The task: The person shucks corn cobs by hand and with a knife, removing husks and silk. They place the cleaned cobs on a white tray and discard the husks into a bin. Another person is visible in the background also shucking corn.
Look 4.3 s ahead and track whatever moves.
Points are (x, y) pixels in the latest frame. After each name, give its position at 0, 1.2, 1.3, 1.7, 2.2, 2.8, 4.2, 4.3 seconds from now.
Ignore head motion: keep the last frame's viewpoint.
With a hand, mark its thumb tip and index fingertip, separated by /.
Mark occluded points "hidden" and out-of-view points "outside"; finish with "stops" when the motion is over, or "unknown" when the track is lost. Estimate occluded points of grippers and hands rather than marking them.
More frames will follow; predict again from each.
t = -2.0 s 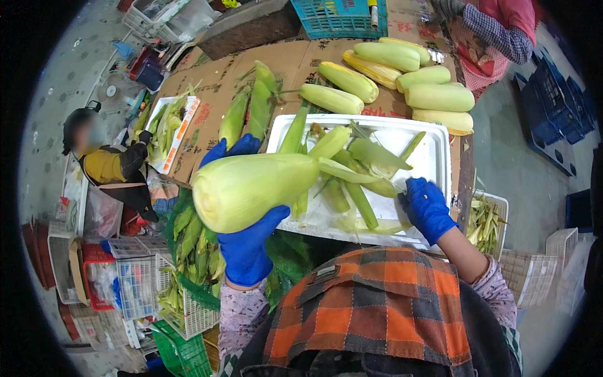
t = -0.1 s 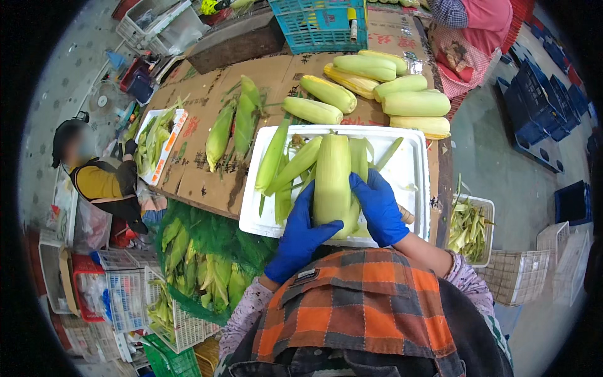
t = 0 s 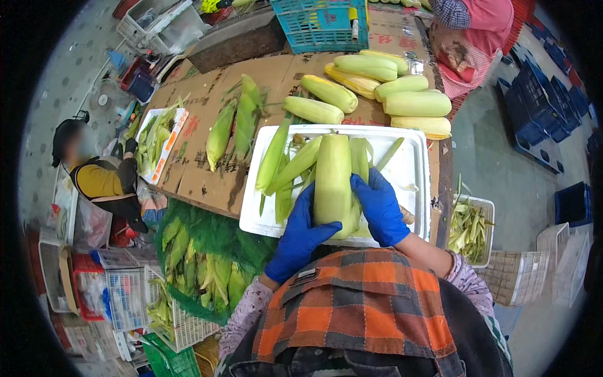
corn cob in pale green husk: (333, 184) (337, 180) (331, 175) (369, 179) (360, 198) (359, 205) (372, 197) (375, 194)
left hand: (339, 224)/(321, 183) (354, 212)/(320, 166) (350, 208)/(313, 165) (323, 172)/(325, 144) (340, 152)/(330, 147) (345, 166)/(334, 163) (361, 211)/(362, 190) (359, 210)/(358, 185)
right hand: (352, 176)/(349, 171) (358, 168)/(377, 127) (383, 156)/(397, 121) (382, 153)/(342, 165) (369, 177)/(334, 192) (363, 184)/(334, 203) (383, 172)/(359, 171) (386, 166)/(364, 164)

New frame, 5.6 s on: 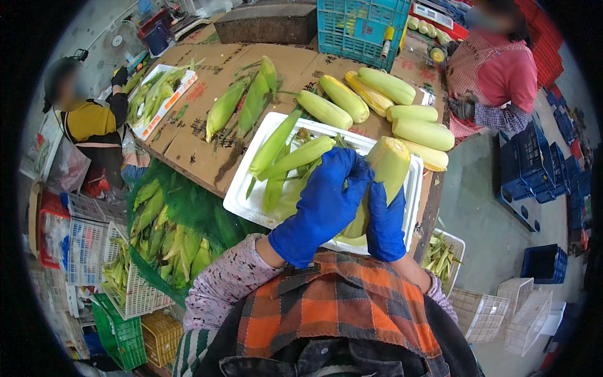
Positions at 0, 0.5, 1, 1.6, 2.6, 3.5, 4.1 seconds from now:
corn cob in pale green husk: (382, 179) (379, 178) (379, 177) (388, 183) (398, 181) (395, 183) (397, 187)
left hand: (367, 177)/(359, 171) (365, 177)/(355, 168) (358, 177)/(354, 156) (345, 165)/(356, 165) (370, 195)/(367, 180) stops
right hand: (369, 182)/(378, 162) (366, 181)/(375, 161) (364, 180)/(377, 164) (418, 164)/(391, 153) (405, 186)/(394, 160) (410, 178)/(394, 163) (398, 190)/(401, 167)

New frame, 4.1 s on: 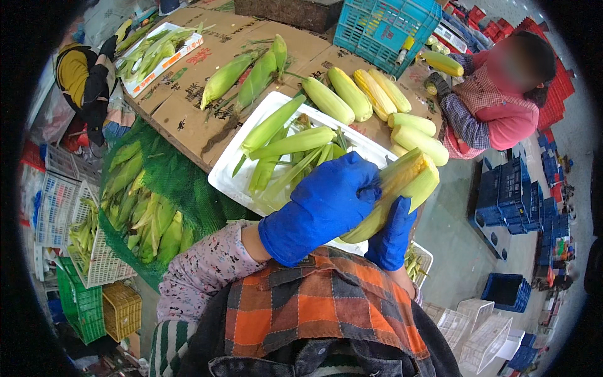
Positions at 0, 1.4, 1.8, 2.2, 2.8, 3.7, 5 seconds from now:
corn cob in pale green husk: (396, 191) (381, 200) (379, 197) (366, 198) (359, 209) (352, 210) (390, 181)
pale green husk strips: hidden (311, 249) (318, 251) (301, 249) (287, 249) (319, 219) (381, 172)
left hand: (374, 192)/(372, 176) (377, 173)/(397, 160) (362, 203)/(378, 197) (344, 217)/(357, 213) (327, 236)/(342, 233) (338, 175)/(357, 164) (372, 197)/(367, 166)
right hand: (399, 195)/(401, 173) (414, 178)/(379, 162) (389, 170)/(369, 147) (373, 173)/(355, 154) (371, 190)/(351, 167) (371, 186)/(346, 168) (412, 170)/(399, 152)

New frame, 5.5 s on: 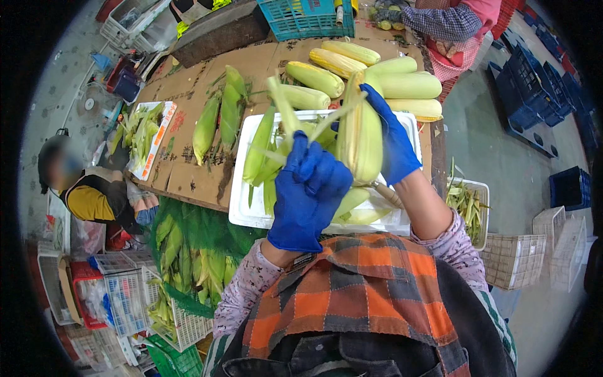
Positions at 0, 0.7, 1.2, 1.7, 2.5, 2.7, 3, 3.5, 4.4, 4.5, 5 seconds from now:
corn cob in pale green husk: (361, 130) (287, 74) (309, 67) (340, 120) (251, 160) (247, 156) (246, 157) (251, 155) (261, 159) (263, 158) (257, 161)
small knife: (383, 192) hidden hidden hidden (370, 176) (347, 169) (311, 188) (316, 181) (333, 190) (333, 187) (360, 172)
pale green husk strips: (294, 127) (188, 116) (133, 150) (295, 145) hidden hidden hidden hidden hidden hidden hidden
left hand: (296, 134)/(298, 177) (192, 133)/(216, 173) (157, 156)/(192, 195) (300, 154)/(275, 130) (227, 157)/(253, 134) (225, 157)/(242, 134) (224, 163)/(242, 136) (230, 161)/(245, 134) (247, 165)/(251, 133) (245, 162)/(253, 133) (230, 159)/(246, 134)
right hand: (370, 92)/(354, 89) (304, 22)/(255, 37) (321, 23)/(278, 30) (354, 76)/(315, 83) (381, 186)/(388, 183) (364, 193)/(358, 176) (341, 210)/(331, 187) (344, 202)/(337, 173) (332, 187)/(322, 193) (333, 186)/(323, 194) (372, 185)/(375, 185)

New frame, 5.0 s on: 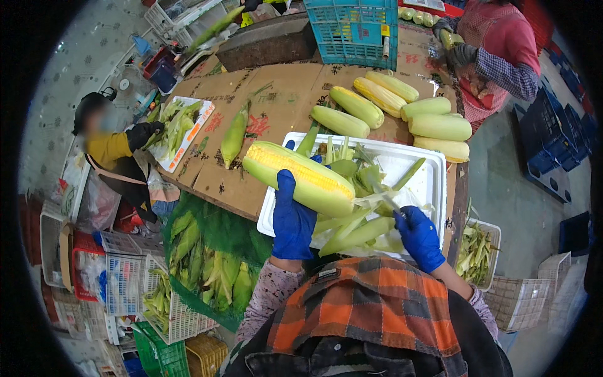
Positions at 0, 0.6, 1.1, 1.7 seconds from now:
corn cob in pale green husk: (300, 178) (299, 177) (277, 163) (357, 106)
small knife: (389, 202) (394, 246) stops
left hand: (276, 171)/(290, 150) (270, 161)/(296, 147) (245, 146)/(273, 136) (306, 158)/(297, 143)
right hand: (397, 215)/(400, 216) (348, 222)/(344, 216) (368, 188)/(374, 158) (366, 124)/(377, 103)

